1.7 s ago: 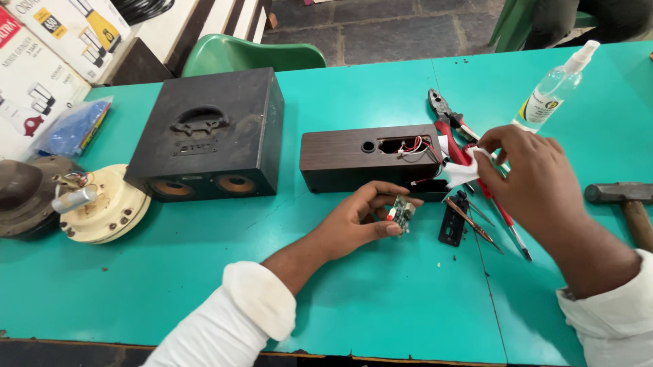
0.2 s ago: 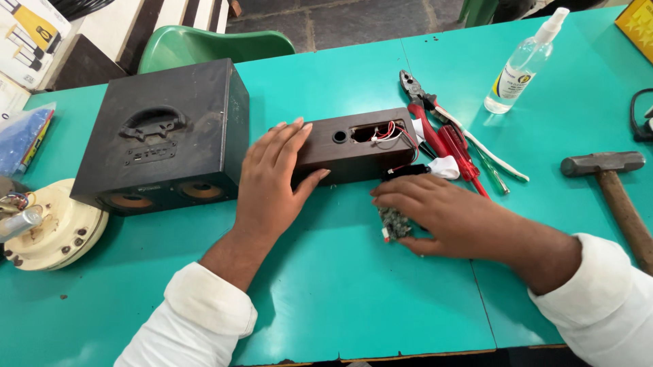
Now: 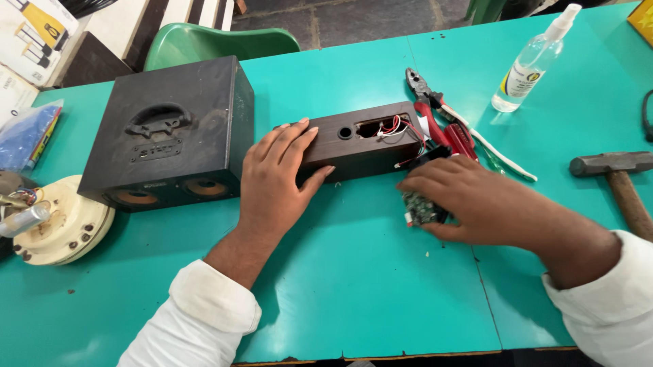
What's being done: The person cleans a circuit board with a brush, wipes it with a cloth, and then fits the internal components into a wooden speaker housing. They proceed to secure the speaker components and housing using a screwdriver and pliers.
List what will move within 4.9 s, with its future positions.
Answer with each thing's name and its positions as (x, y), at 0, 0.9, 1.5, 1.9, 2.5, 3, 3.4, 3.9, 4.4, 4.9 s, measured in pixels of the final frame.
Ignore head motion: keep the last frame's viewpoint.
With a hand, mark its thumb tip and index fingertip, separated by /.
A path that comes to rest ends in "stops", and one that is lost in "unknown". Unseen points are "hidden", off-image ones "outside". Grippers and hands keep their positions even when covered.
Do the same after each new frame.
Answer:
wooden speaker housing: (352, 146) (342, 132) (342, 131) (354, 136) (376, 160) (384, 183) (361, 204) (343, 172) (359, 149) (350, 145)
green circuit board: (420, 208) (432, 166) (435, 167) (446, 154) stops
left hand: (329, 171)/(312, 130) (326, 169)/(267, 112) (328, 171)/(258, 139) (334, 182)/(263, 144) (340, 189)/(285, 141) (337, 195)/(325, 135) (363, 234)/(337, 166) (273, 141)/(281, 110) (344, 204)/(351, 141) (329, 181)/(341, 145)
right hand: (427, 229)/(397, 183) (421, 190)/(422, 136) (425, 179)/(423, 142) (435, 170)/(441, 116) (429, 192)/(448, 112) (412, 225)/(429, 156) (406, 247)/(412, 164) (366, 214)/(348, 168) (368, 206)/(352, 159) (471, 158)/(497, 165)

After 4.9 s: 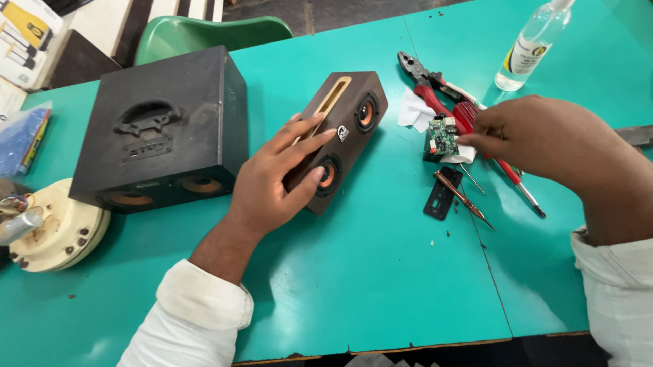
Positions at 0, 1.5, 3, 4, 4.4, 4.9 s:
wooden speaker housing: (339, 133) (337, 131) (344, 127) (345, 126) (327, 128) (325, 127)
copper precision screwdriver: (462, 199) (380, 169) (510, 107) hidden hidden hidden
red screwdriver: (495, 155) (495, 155) (495, 155) (516, 103) (449, 113) (422, 138)
left hand: (319, 172)/(330, 134) (311, 172)/(330, 142) (320, 173)/(339, 144) (324, 176)/(335, 142) (305, 161)/(313, 129) (302, 159)/(310, 127)
right hand: (468, 139)/(496, 146) (393, 176)/(390, 173) (517, 111)/(524, 98) (500, 101)/(525, 76) (455, 118)/(491, 70) (435, 143)/(472, 107)

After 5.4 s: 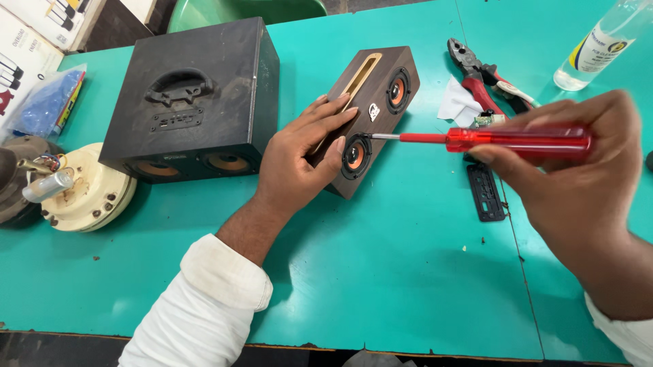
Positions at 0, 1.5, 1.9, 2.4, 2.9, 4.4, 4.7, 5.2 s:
red screwdriver: (492, 141) (458, 193) (465, 192) (457, 203) (440, 192) (443, 198) (433, 193) (446, 200)
left hand: (339, 144)/(351, 110) (352, 165)/(366, 132) (350, 158)/(367, 128) (345, 160)/(370, 131) (344, 163)/(372, 132) (366, 175)/(368, 127) (362, 166)/(374, 125) (356, 166)/(373, 125)
right hand: (479, 148)/(539, 120) (476, 221)/(456, 173) (485, 205)/(450, 179) (447, 193)/(428, 187) (443, 218)/(415, 175) (441, 207)/(431, 190) (437, 206)/(423, 195) (445, 206)/(427, 189)

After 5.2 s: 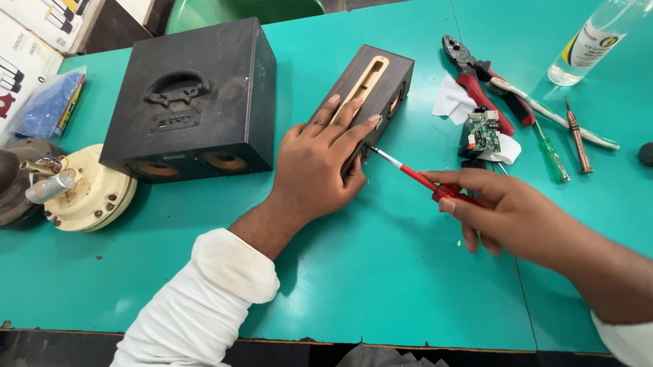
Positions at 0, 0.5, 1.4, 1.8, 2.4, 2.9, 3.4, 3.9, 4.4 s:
wooden speaker housing: (367, 105) (368, 103) (365, 102) (365, 99) (365, 96) (362, 98) (363, 98) (366, 93) (367, 91)
red screwdriver: (445, 193) (435, 183) (418, 172) (474, 151) (535, 172) stops
green tester screwdriver: (551, 153) (551, 153) (551, 153) (551, 153) (569, 130) (579, 117) (400, 162) (404, 160) (407, 159)
left hand: (355, 160)/(372, 120) (353, 163)/(377, 124) (352, 161)/(372, 123) (353, 149)/(370, 116) (350, 147)/(369, 115) (351, 149)/(368, 117) (350, 153)/(368, 116) stops
right hand: (443, 199)/(426, 183) (437, 202)/(416, 168) (450, 207)/(433, 175) (479, 171)/(482, 152) (553, 127)/(570, 133) (571, 124)/(595, 118) (389, 168)/(390, 158) (400, 167)/(395, 167) (394, 167)/(398, 160)

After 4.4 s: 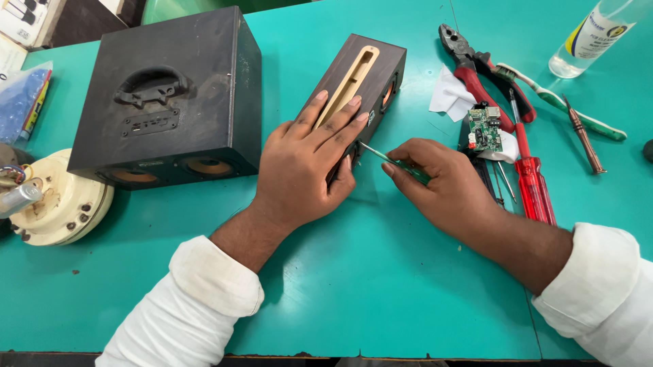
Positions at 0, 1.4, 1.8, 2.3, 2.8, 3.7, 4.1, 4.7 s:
green tester screwdriver: (400, 165) (377, 154) (376, 151) (378, 148) (381, 152) (376, 155) (380, 158) (376, 151)
right hand: (389, 170)/(392, 162) (379, 158)/(387, 162) (380, 155)/(389, 161) (406, 176)/(390, 159) (380, 160)/(383, 158) (380, 162)/(375, 152) (372, 157)/(375, 165) (367, 154)/(370, 162)

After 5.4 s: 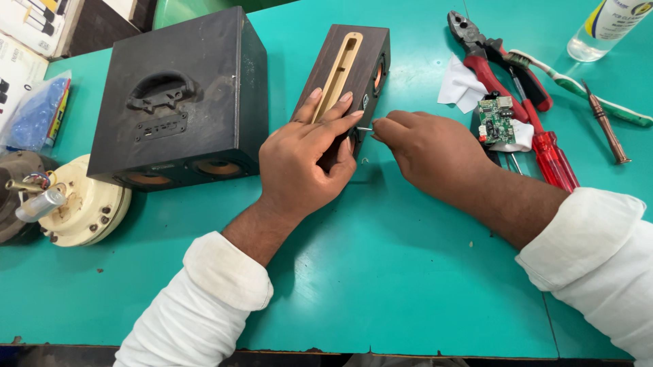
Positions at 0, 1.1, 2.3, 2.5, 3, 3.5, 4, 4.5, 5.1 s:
wooden speaker housing: (347, 86) (346, 87) (354, 99) (354, 101) (352, 95) stops
white cloth piece: (460, 86) (460, 86) (460, 86) (460, 86) (460, 86) (460, 86) (460, 86) (481, 30) (440, 66)
green tester screwdriver: (369, 129) (383, 133) (392, 145) (379, 142) (465, 146) (564, 150) stops
red and black pliers: (481, 52) (481, 52) (481, 52) (481, 52) (481, 52) (481, 52) (466, 46) (495, 4) (436, 76)
left hand: (344, 141)/(354, 114) (334, 142)/(340, 93) (329, 149)/(338, 108) (330, 150)/(336, 108) (333, 152)/(341, 108) (339, 155)/(350, 112) (344, 154)/(353, 111) (343, 153)/(352, 110) (337, 151)/(346, 105)
right hand: (388, 142)/(379, 132) (385, 143)/(377, 134) (383, 153)/(377, 146) (389, 154)/(374, 137) (467, 108)/(462, 81) (563, 64)/(588, 55) (469, 94)/(495, 66) (516, 24)/(514, 55) (477, 135)/(469, 114)

